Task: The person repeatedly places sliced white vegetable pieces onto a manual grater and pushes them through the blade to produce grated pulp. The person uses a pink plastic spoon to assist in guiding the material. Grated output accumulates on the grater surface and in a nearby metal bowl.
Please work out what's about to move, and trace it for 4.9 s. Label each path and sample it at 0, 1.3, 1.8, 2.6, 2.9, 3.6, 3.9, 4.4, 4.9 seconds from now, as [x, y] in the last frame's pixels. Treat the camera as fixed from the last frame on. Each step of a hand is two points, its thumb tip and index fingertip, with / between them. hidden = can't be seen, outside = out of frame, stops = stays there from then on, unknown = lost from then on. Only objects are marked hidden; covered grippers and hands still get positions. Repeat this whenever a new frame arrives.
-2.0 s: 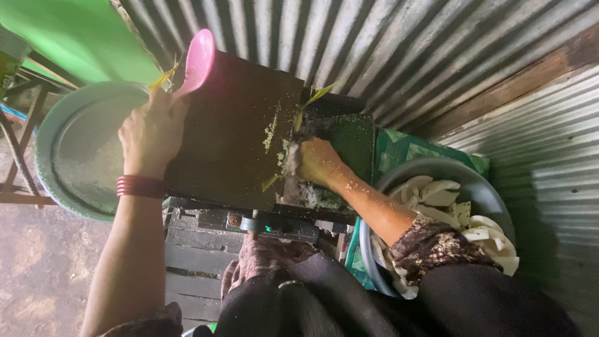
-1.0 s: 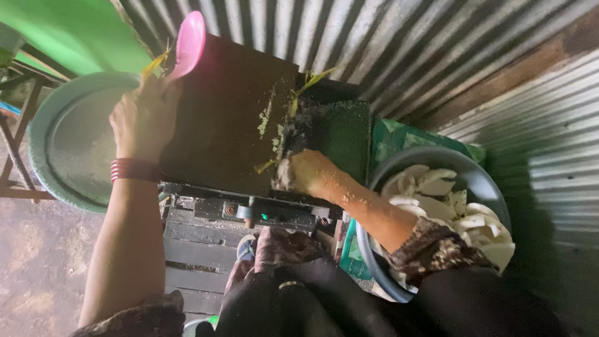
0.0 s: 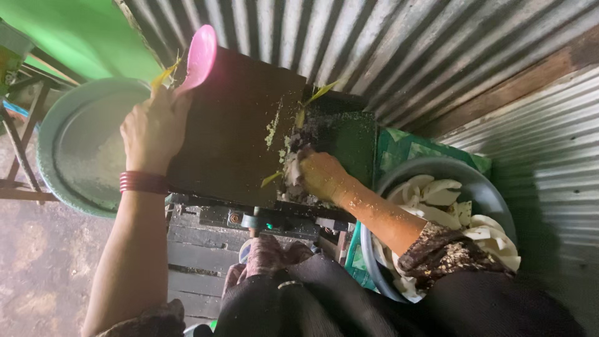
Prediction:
pink plastic spoon: [200, 58] [198, 56] [200, 56] [197, 56] [198, 55] [198, 46] [183, 47] stops
left hand: [187, 93]/[165, 96] [186, 93]/[163, 98] [188, 93]/[165, 96] [184, 95]/[165, 94] [185, 92]/[164, 97] [172, 90]/[158, 95] [171, 84]/[154, 98] [167, 83]/[154, 96] [163, 87]/[153, 96]
right hand: [299, 176]/[300, 174] [303, 176]/[306, 173] [301, 175]/[303, 173] [306, 169]/[306, 167] [303, 170]/[305, 168] [300, 161]/[300, 159] [385, 164]/[377, 160] [415, 197]/[410, 189] [422, 188]/[427, 170]

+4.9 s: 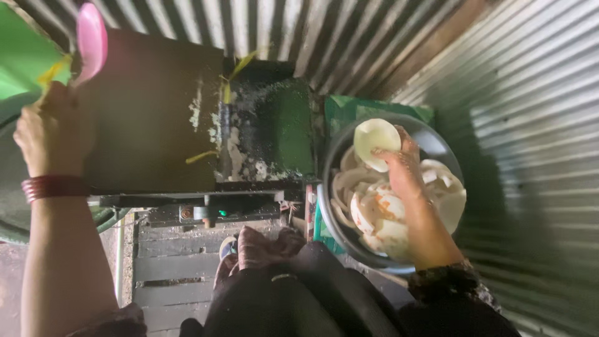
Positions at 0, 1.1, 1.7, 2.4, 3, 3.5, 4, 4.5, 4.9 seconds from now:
pink plastic spoon: [92, 41] [99, 53] [100, 52] [98, 48] [100, 51] [102, 49] [102, 52] [103, 53] [106, 58]
rounded white vegetable slice: [376, 143] [239, 129] [237, 135] [236, 137] [240, 137] [239, 139] [243, 146] stops
left hand: [77, 92]/[70, 104] [92, 92]/[75, 107] [93, 92]/[77, 106] [92, 91]/[75, 102] [91, 91]/[73, 101] [96, 92]/[78, 103] [94, 95]/[75, 106] [96, 96]/[77, 108] [100, 97]/[81, 106]
right hand: [372, 150]/[374, 132] [248, 136]/[242, 109] [251, 148]/[242, 123] [247, 151]/[240, 123] [255, 148]/[243, 125] [249, 152]/[246, 130] [260, 156]/[259, 140] [254, 156]/[254, 141] [249, 166]/[253, 130]

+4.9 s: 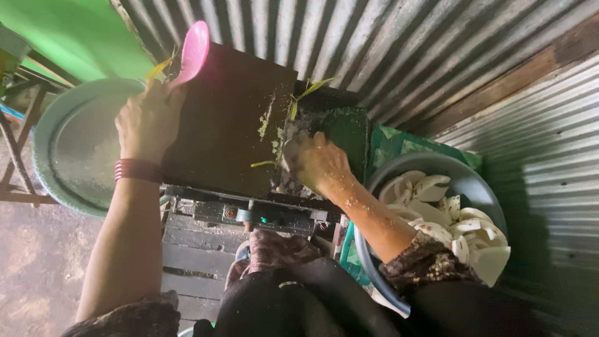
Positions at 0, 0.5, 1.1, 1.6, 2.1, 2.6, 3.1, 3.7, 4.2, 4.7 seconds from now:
rounded white vegetable slice: [293, 155] [292, 152] [292, 154] [293, 153] [291, 154] [291, 156] [295, 144] stops
right hand: [295, 172]/[305, 139] [301, 162]/[303, 147] [297, 164]/[296, 144] [302, 164]/[306, 158] [293, 167]/[299, 162] [292, 166]/[300, 155] [309, 154]/[312, 133] [300, 159]/[306, 137] [296, 157]/[299, 134] [302, 158]/[306, 139]

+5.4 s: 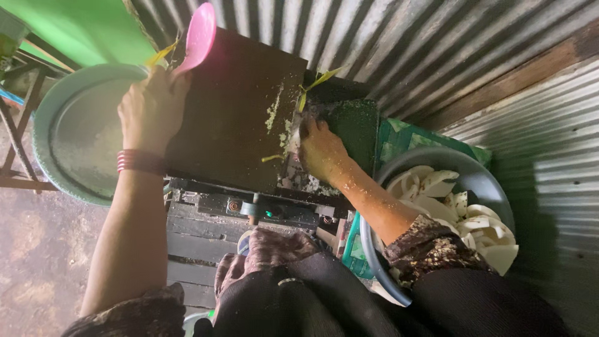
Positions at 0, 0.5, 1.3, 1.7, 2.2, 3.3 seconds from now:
right hand: [303, 154]/[305, 131] [312, 156]/[307, 140] [306, 156]/[312, 151] [302, 156]/[308, 146] stops

